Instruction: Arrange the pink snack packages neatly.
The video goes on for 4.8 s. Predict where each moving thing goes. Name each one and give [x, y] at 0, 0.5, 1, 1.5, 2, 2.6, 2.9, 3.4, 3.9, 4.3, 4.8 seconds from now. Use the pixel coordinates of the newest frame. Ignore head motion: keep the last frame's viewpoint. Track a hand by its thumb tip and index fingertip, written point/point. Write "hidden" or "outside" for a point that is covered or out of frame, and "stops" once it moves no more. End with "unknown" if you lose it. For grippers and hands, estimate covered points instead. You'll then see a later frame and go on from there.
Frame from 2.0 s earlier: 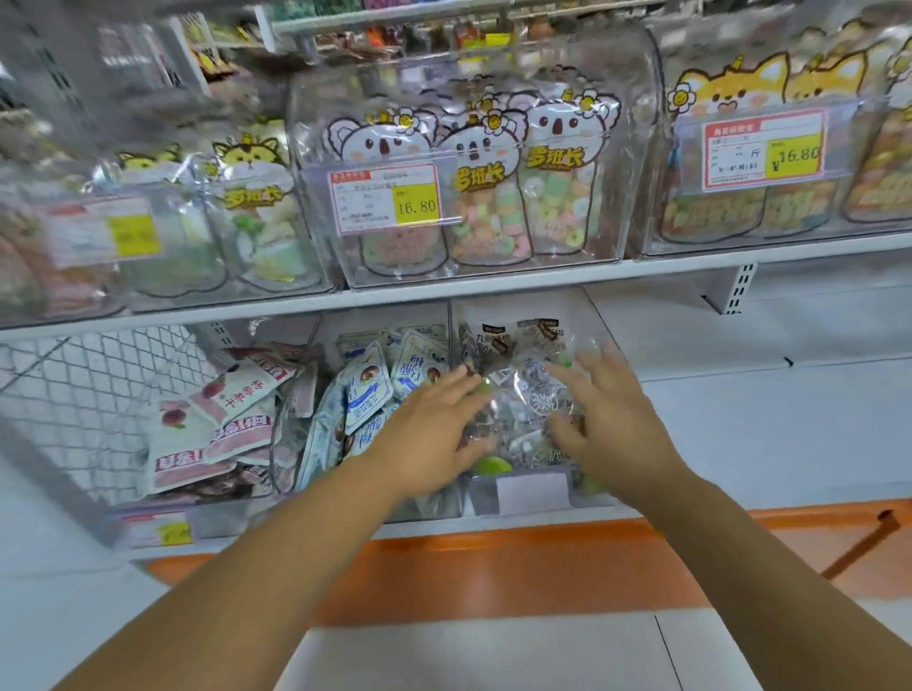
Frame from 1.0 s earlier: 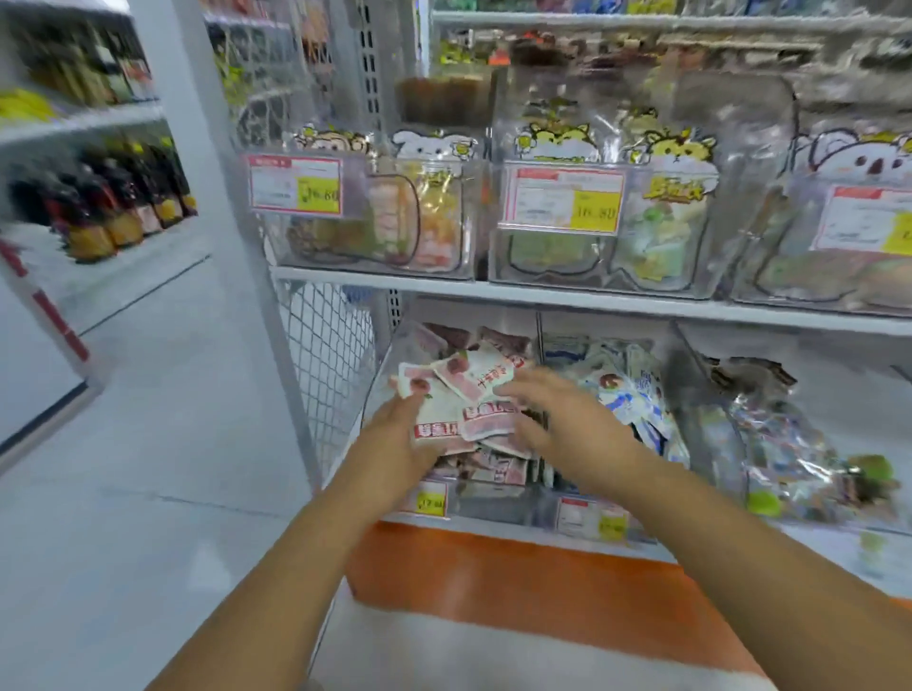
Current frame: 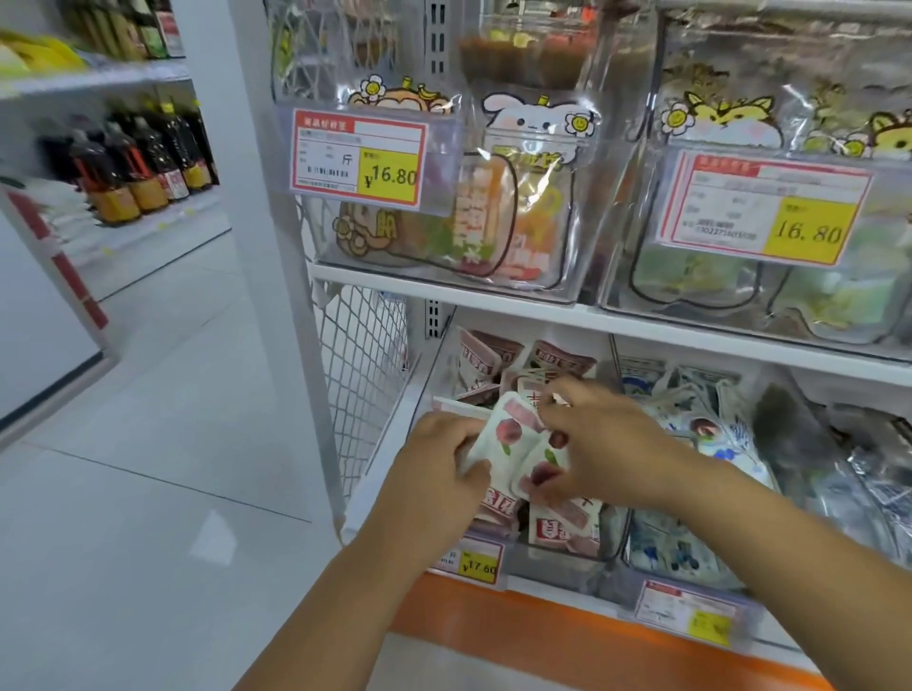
bunch of pink and white snack packets: [524, 453] [532, 475] [532, 475] [532, 475] [532, 475] [545, 447] [511, 426] [401, 435] [445, 438] [496, 432] [477, 462]
left hand: [488, 461]/[496, 428] [474, 434]/[477, 384] [432, 432]/[437, 397] [437, 434]/[429, 379] [483, 438]/[475, 390] [518, 453]/[520, 430] [540, 481]/[521, 397] [410, 464]/[385, 416] [448, 467]/[422, 418] [492, 467]/[461, 413] [503, 513]/[488, 453]
right hand: [530, 501]/[536, 437] [483, 430]/[472, 430] [480, 371]/[505, 372] [493, 347]/[490, 330] [537, 432]/[520, 403] [539, 471]/[524, 401] [493, 444]/[502, 393] [488, 495]/[466, 410] [489, 478]/[486, 424] [529, 446]/[536, 401] [534, 485]/[527, 442]

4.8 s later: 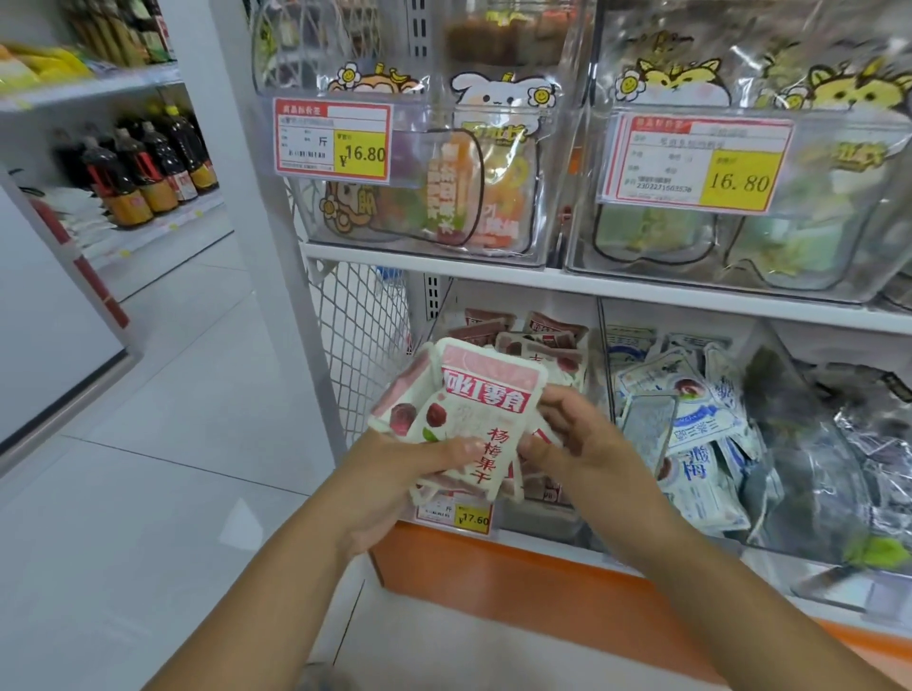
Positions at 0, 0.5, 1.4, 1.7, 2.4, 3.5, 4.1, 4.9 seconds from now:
bunch of pink and white snack packets: [463, 420] [375, 426] [371, 414] [367, 415] [373, 413] [370, 407] [362, 405] [381, 408]
left hand: [486, 464]/[475, 414] [388, 452]/[377, 387] [381, 441]/[387, 395] [377, 442]/[383, 398] [380, 436]/[383, 394] [381, 435]/[387, 396] [372, 432]/[376, 390] [391, 434]/[391, 388]
right hand: [517, 440]/[509, 401] [550, 416]/[504, 354] [487, 286]/[500, 289] [485, 283]/[501, 283] [481, 353]/[487, 333] [455, 360]/[475, 312] [467, 347]/[481, 318] [476, 334]/[483, 334]

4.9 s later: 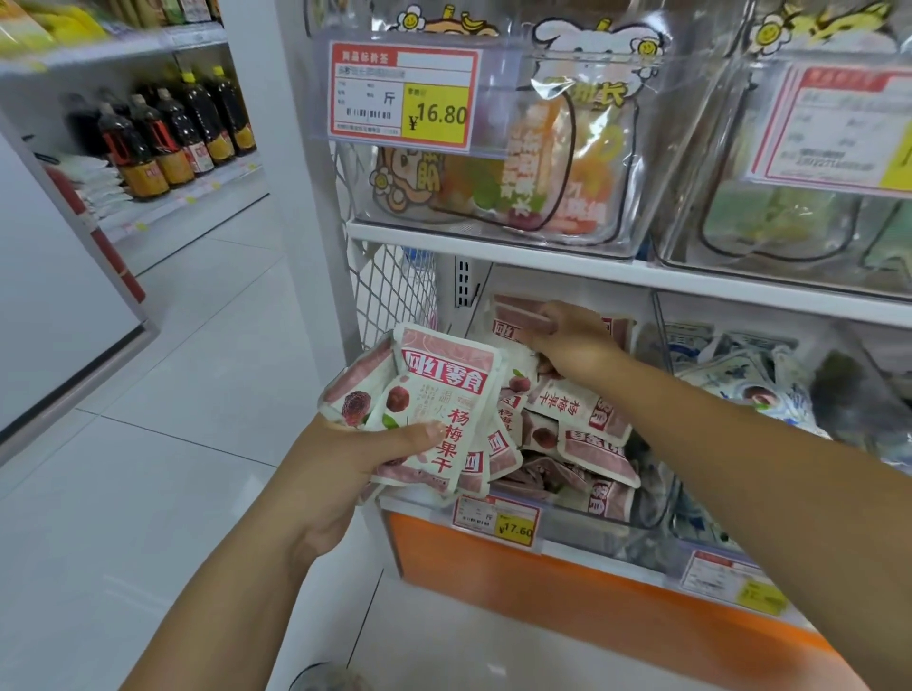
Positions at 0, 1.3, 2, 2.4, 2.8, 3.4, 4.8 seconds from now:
bunch of pink and white snack packets: [425, 409] [402, 406] [403, 410] [406, 411] [434, 402] [590, 307] hidden
left hand: [440, 441]/[436, 387] [416, 439]/[411, 382] [422, 439]/[418, 390] [420, 445]/[418, 390] [447, 439]/[444, 381] [585, 342]/[570, 322] [536, 328]/[530, 327]
right hand: [519, 326]/[526, 327] [512, 323]/[510, 326] [509, 327]/[527, 330] [494, 313]/[526, 318] [518, 330]/[536, 291] [590, 339]/[609, 324] [522, 347]/[545, 363]

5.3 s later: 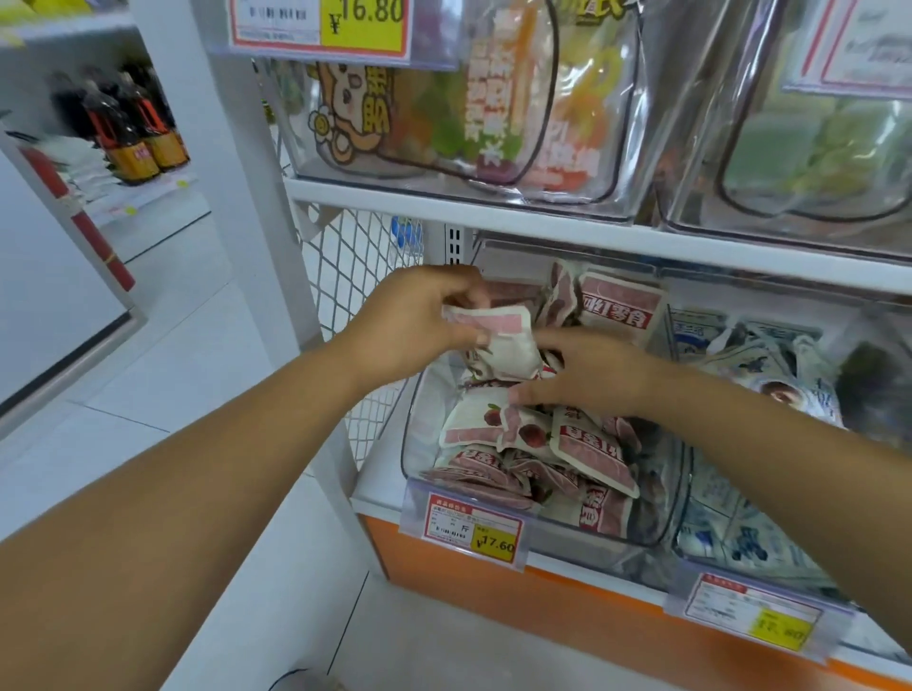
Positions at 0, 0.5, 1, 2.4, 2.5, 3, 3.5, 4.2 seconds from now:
pink and white bayberry snack packet: [499, 342] [507, 377] [403, 342] [436, 335] [428, 331] [400, 317] [453, 350] [396, 263]
pink and white bayberry snack packet: hidden hidden hidden [479, 352] [475, 347] [456, 339] [555, 353] [434, 333]
left hand: [482, 344]/[485, 320] [491, 394]/[489, 337] [401, 353]/[398, 313] [482, 352]/[473, 318] [475, 347]/[460, 314] [467, 345]/[436, 293] [445, 341]/[454, 318] [423, 303]/[415, 261]
right hand: [504, 392]/[492, 346] [543, 352]/[503, 287] [494, 343]/[478, 356] [507, 404]/[503, 364] [535, 417]/[543, 366] [429, 401]/[476, 291] [543, 349]/[526, 329] [513, 411]/[491, 387]

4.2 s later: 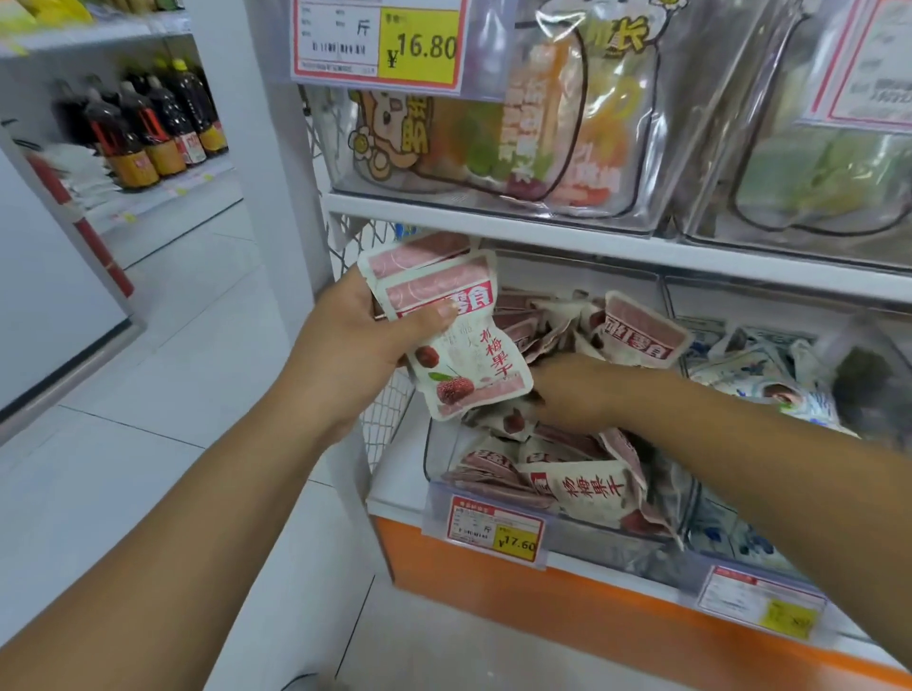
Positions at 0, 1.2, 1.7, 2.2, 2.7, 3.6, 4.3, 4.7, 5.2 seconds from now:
pink and white bayberry snack packet: [420, 271] [447, 306] [452, 307] [500, 315] [486, 380] [508, 361] [527, 387] stops
pink and white bayberry snack packet: [456, 338] [467, 389] [476, 389] [498, 385] [475, 427] [501, 393] [489, 403] [489, 403] hidden
pink and white bayberry snack packet: hidden [561, 378] [587, 383] [575, 377] [555, 383] hidden hidden hidden hidden
left hand: [446, 310]/[438, 269] [469, 355]/[460, 311] [479, 351]/[468, 305] [516, 363]/[509, 321] [488, 419]/[481, 384] [496, 386]/[514, 327] [465, 453]/[446, 354] [465, 489]/[475, 431] [466, 455]/[469, 452]
right hand: [525, 414]/[502, 391] [583, 356]/[568, 343] [591, 349]/[569, 277] [557, 365]/[571, 358] [545, 376]/[567, 369] [511, 339]/[504, 347] [469, 478]/[488, 467] [477, 483]/[493, 467] [512, 412]/[515, 422]

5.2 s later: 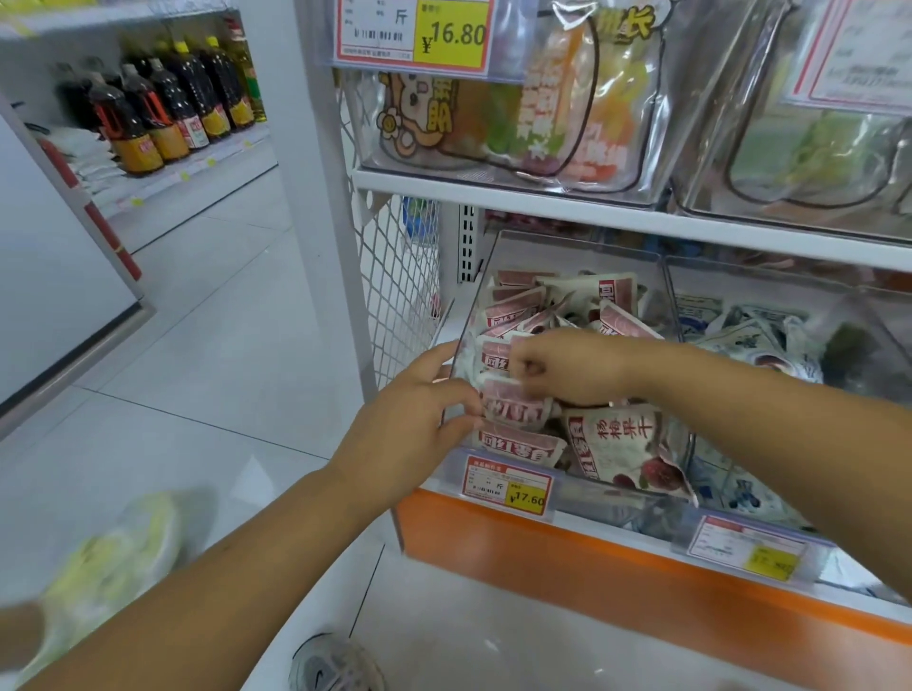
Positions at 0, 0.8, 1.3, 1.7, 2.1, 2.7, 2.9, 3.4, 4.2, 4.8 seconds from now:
pink and white bayberry snack packet: [624, 446] [624, 446] [583, 435] [604, 410] [590, 376] [631, 381] [622, 389] [514, 425] hidden hidden
left hand: [479, 419]/[482, 417] [488, 399]/[503, 344] [522, 403]/[538, 365] [508, 382]/[529, 366] [537, 392]/[536, 367] [492, 448]/[502, 409] [495, 424]/[501, 409] [497, 386]/[504, 376] [520, 427]/[510, 408] [562, 395]/[550, 337]
right hand: [521, 382]/[524, 391] [553, 348]/[556, 355] [599, 415]/[600, 423] [634, 384]/[629, 392] [619, 390]/[627, 374] [611, 386]/[629, 346] [613, 394]/[611, 336] [524, 438]/[520, 424] [532, 383]/[537, 372] [559, 338]/[548, 320]

